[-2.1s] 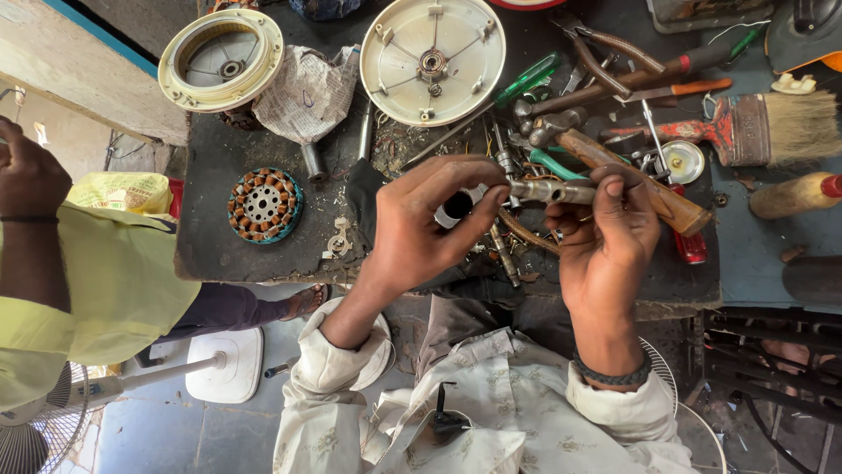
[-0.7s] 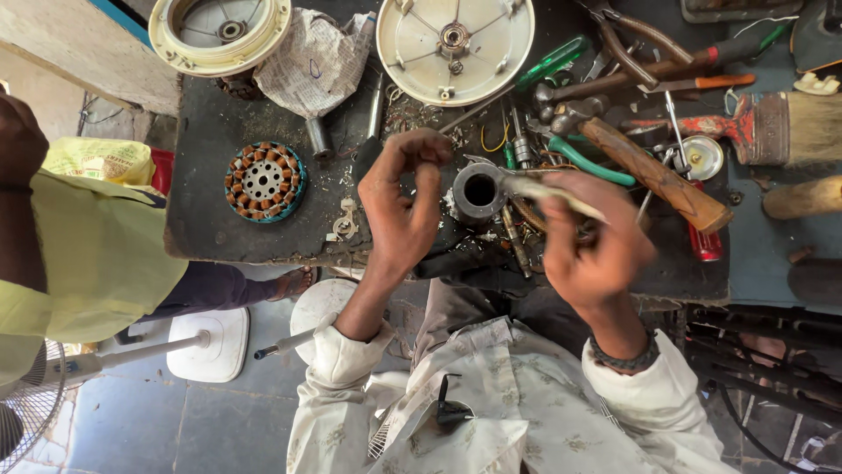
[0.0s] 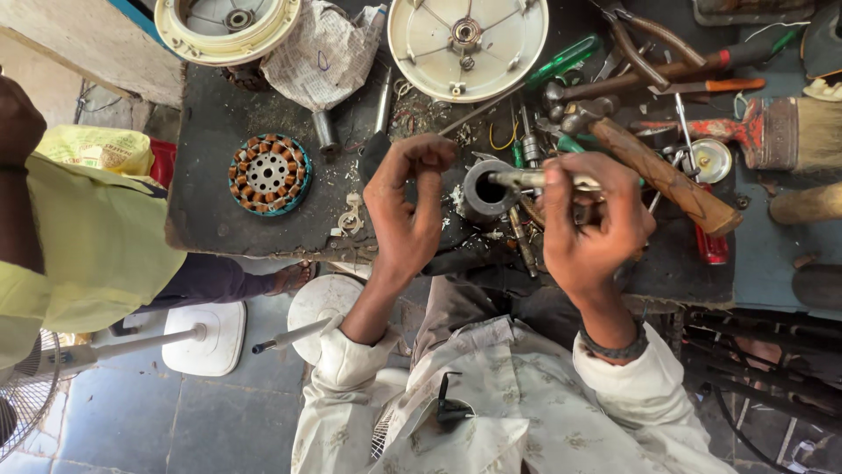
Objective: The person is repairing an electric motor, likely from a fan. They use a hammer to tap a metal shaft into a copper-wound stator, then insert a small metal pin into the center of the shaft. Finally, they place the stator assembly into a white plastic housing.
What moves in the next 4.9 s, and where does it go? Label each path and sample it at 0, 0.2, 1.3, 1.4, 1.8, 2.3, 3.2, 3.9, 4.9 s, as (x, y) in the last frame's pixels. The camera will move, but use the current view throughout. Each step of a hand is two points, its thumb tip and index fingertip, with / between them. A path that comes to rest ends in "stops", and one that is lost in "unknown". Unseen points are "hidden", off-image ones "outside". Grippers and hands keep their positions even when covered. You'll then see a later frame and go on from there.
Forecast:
steel motor shaft: (546, 180) (542, 181) (615, 144) (615, 155) (558, 154) (605, 152) (603, 153) (605, 160) (549, 167)
hollow steel cylinder: (489, 188) (489, 188) (494, 193) (495, 194) (499, 192) (495, 190) (497, 211) stops
left hand: (428, 161)/(444, 146) (428, 162)/(444, 148) (522, 218)/(477, 161) (522, 219)/(477, 162) (521, 218)/(480, 161) (525, 217)/(476, 157) (538, 193)/(533, 181) (517, 192)/(511, 180) (432, 191)/(430, 182)
right hand: (558, 165)/(577, 158) (547, 168)/(565, 159) (670, 110)/(664, 113) (664, 111)/(658, 114) (590, 121)/(597, 116) (644, 108)/(650, 109) (644, 106)/(645, 100) (651, 116)/(655, 107) (553, 209)/(544, 189)

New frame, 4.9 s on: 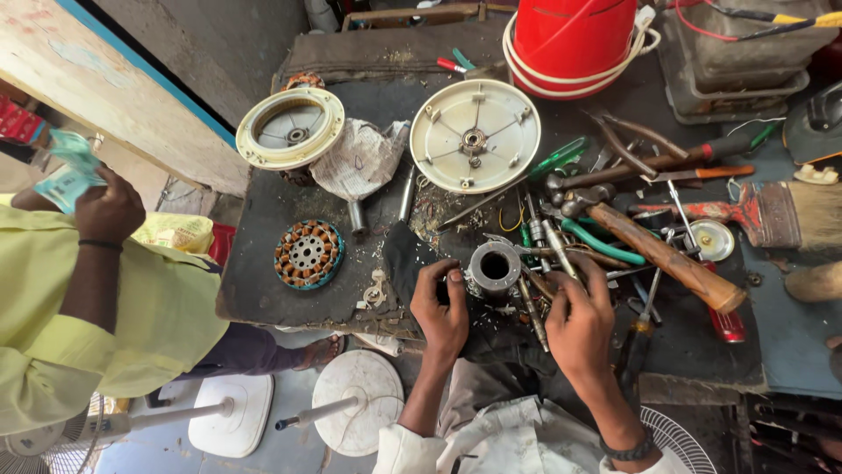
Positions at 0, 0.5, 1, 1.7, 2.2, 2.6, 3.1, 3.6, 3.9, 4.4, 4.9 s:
steel motor shaft: (559, 252) (560, 259) (562, 276) (670, 260) (663, 263) (531, 282) (528, 253) (556, 253) (554, 259) (553, 267) (630, 274)
blue-rimmed copper stator: (308, 254) (308, 254) (308, 254) (308, 254) (311, 246) (383, 230) (449, 227) (469, 241) (477, 244) (481, 253) (361, 244)
left hand: (455, 270)/(454, 263) (470, 272)/(464, 258) (486, 285)/(467, 251) (368, 236)/(319, 201) (343, 254)/(282, 211) (315, 229)/(372, 187) (397, 219)/(466, 173) (442, 255)/(473, 166) (447, 270)/(476, 171) (448, 283)/(478, 177) (384, 252)/(341, 203)
right hand: (565, 289)/(556, 271) (562, 298)/(557, 274) (572, 289)/(575, 270) (694, 269)/(692, 267) (688, 268)/(682, 271) (551, 291)/(551, 277) (544, 259)/(544, 250) (575, 257)/(567, 246) (570, 264)/(563, 255) (565, 273)/(559, 258) (656, 281)/(649, 277)

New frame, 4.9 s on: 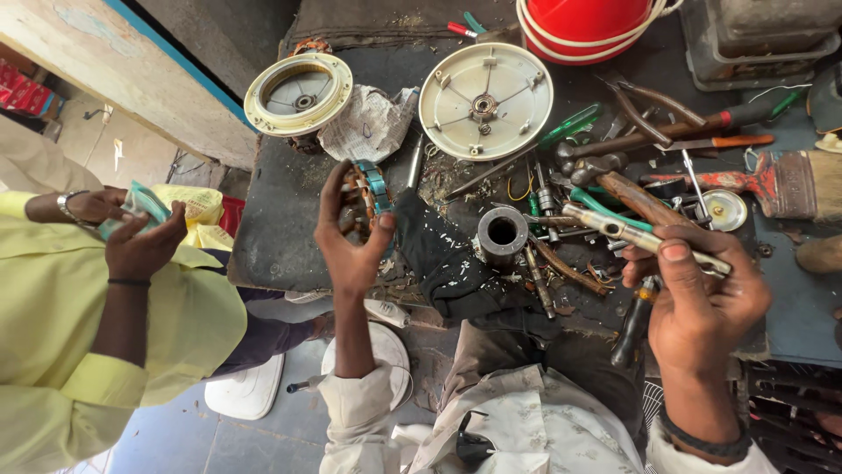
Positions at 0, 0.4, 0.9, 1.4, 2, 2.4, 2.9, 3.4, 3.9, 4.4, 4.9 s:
steel motor shaft: (645, 240) (627, 246) (630, 263) (660, 221) (514, 203) (628, 214) (605, 221) (597, 173) (794, 132) (718, 155) (605, 230)
blue-rimmed copper stator: (366, 201) (350, 212) (341, 229) stops
crumpled newspaper wrapper: hidden hidden (300, 34) (360, 67) (444, 128) (478, 194) (514, 184) (523, 178) (369, 149) (362, 173) (362, 173)
orange-wound stator with lead wires: hidden hidden hidden hidden hidden (499, 211) (555, 202) (560, 190) (615, 130) (590, 129) (513, 149)
left hand: (390, 214)/(345, 165) (380, 211)/(322, 174) (319, 55)/(283, 2) (325, 57)/(341, 78) (387, 132)/(412, 143) (395, 187)/(428, 182) (436, 192)/(469, 187) (508, 205)/(469, 135) (315, 166)/(306, 157) (443, 164)/(472, 145) (453, 147)/(481, 142)
right hand: (672, 247)/(664, 243) (629, 250)/(634, 239) (632, 269)/(645, 261) (624, 196)/(643, 164) (520, 165)/(527, 151) (611, 212)/(613, 195) (559, 211)/(581, 180) (547, 183)/(547, 155) (686, 115)/(666, 96) (635, 148)/(635, 99) (564, 199)/(547, 168)

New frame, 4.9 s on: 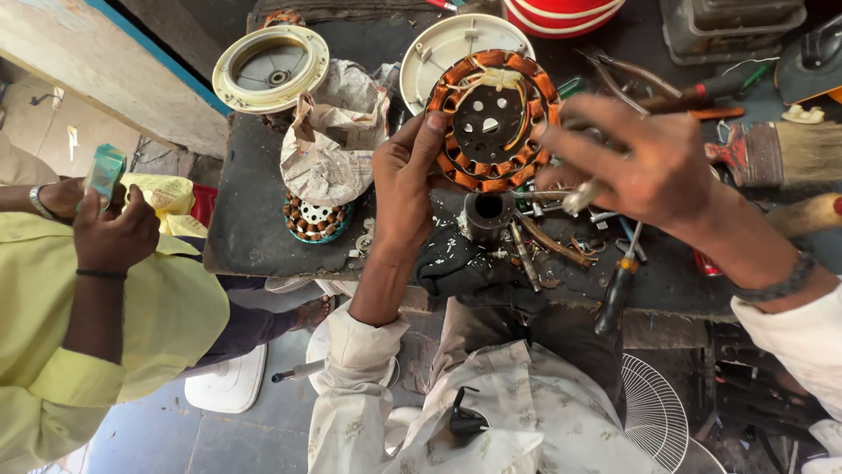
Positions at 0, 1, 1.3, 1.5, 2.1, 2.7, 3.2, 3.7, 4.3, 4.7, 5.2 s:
steel motor shaft: (583, 195) (540, 199) (539, 181) (542, 175) (597, 119) (539, 165) (526, 132) (492, 173) (495, 186) (497, 182) (503, 175)
orange-wound stator with lead wires: (492, 121) (486, 198) (490, 205) (491, 203) (493, 203) (502, 208) (487, 202) (494, 207) stops
wooden-handled ball-peen hammer: (691, 215) (691, 215) (691, 215) (691, 215) (691, 215) (691, 215) (691, 215) hidden hidden hidden (650, 202)
left hand: (433, 120)/(460, 117) (441, 161)/(456, 173) (448, 169)/(466, 187) (447, 168)/(470, 187) (445, 200)/(462, 200) (471, 187)/(476, 165) (502, 158)/(514, 160) (470, 194)/(471, 164) (483, 178)/(505, 160) (457, 139)/(475, 109) (506, 192)/(513, 166)
right hand: (543, 168)/(525, 136) (535, 220)/(509, 194) (538, 214)/(511, 193) (545, 205)/(522, 193) (591, 150)/(573, 148) (556, 170)/(537, 141) (524, 152)/(517, 119) (492, 186)/(470, 146) (507, 188)/(482, 185) (507, 188)/(470, 168) (601, 175)/(618, 145)

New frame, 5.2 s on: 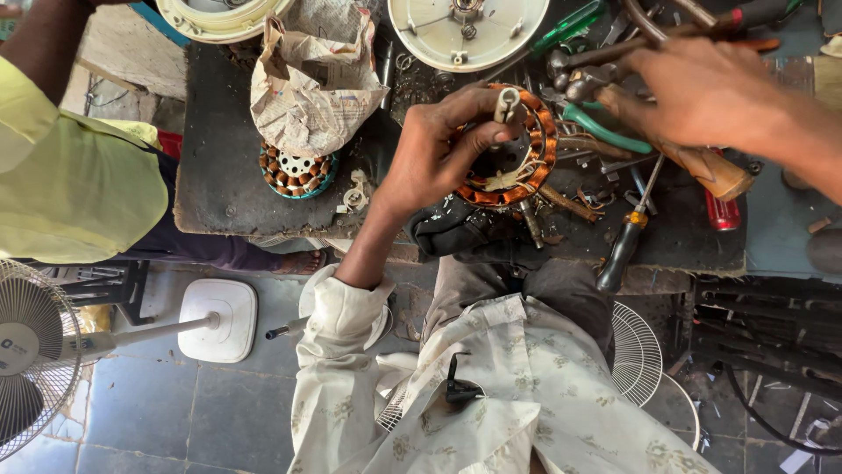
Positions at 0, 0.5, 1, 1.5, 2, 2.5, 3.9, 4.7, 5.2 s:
steel motor shaft: (505, 111) (504, 112) (496, 118) (488, 118) (493, 121) (493, 119) (496, 120) (495, 116) (512, 121)
wooden-handled ball-peen hammer: (664, 138) (656, 92) (675, 70) (708, 33) outside outside (640, 76) hidden hidden
right hand: (613, 108)/(635, 71) (633, 103)/(671, 104) (658, 92)/(657, 22) (620, 89)/outside (619, 93)/outside (598, 101)/(595, 3) (570, 116)/(569, 32) (574, 133)/(576, 51) (573, 137)/(578, 57)

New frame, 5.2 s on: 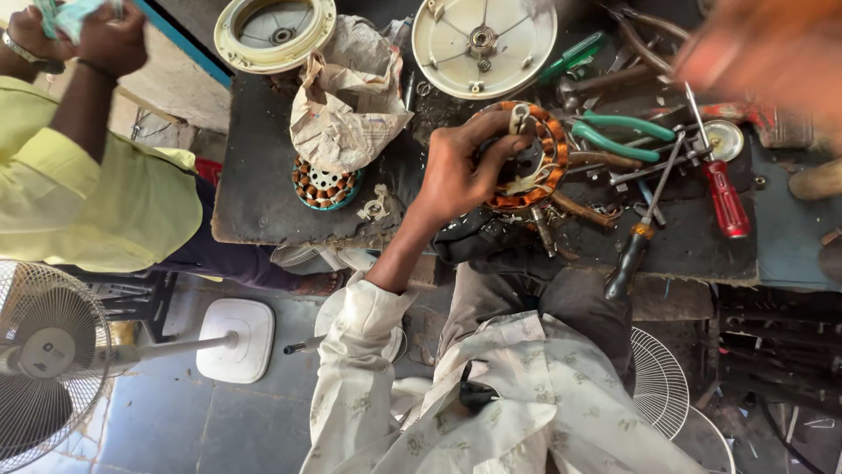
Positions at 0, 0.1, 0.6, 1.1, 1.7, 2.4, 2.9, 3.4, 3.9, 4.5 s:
wooden-handled ball-peen hammer: hidden hidden hidden hidden hidden hidden (719, 69) (671, 117) (659, 116) (670, 127)
left hand: (513, 140)/(522, 124) (512, 140)/(522, 123) (516, 143)/(524, 120) (515, 138)/(519, 115) (517, 141)/(521, 116) (515, 142)/(519, 121) (516, 143)/(518, 115) (503, 150)/(490, 110) (461, 135)/(462, 99) (442, 158)/(413, 105)
right hand: (574, 139)/(577, 73) (576, 140)/(579, 73) (581, 133)/(588, 67) (605, 137)/(617, 73) (609, 157)/(625, 93) (607, 154)/(625, 93) (672, 126)/(708, 99) (644, 127)/(664, 106) (626, 156)/(650, 121) (605, 215)/(614, 191)

